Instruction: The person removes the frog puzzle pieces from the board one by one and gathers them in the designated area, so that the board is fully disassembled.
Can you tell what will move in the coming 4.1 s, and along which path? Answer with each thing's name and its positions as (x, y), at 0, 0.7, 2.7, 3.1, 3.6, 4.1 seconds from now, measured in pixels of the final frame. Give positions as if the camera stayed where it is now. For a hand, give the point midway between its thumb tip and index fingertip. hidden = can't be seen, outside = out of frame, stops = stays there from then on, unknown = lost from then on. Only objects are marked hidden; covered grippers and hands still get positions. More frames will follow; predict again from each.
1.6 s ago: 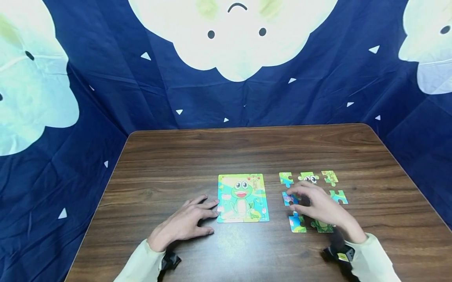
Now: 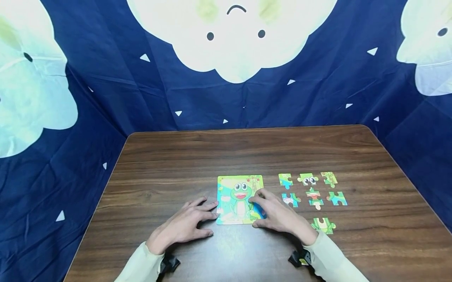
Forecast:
blue and green corner puzzle piece: (258, 212) (258, 212) (263, 210) (274, 210) (292, 208) (317, 208)
right hand: (244, 214) (245, 215) (252, 212) (262, 213) (280, 211) (306, 210)

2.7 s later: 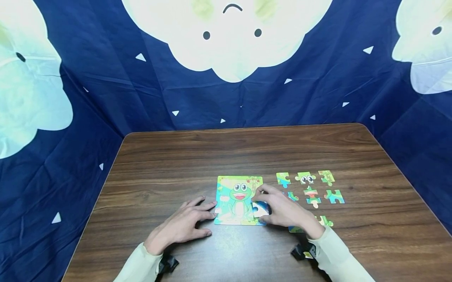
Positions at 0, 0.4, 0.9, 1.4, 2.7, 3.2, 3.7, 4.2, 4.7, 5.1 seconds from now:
blue and green corner puzzle piece: (261, 209) (272, 209) (290, 207) (315, 207) (347, 216) (347, 218) stops
right hand: (250, 211) (260, 212) (278, 210) (304, 209) (338, 220) stops

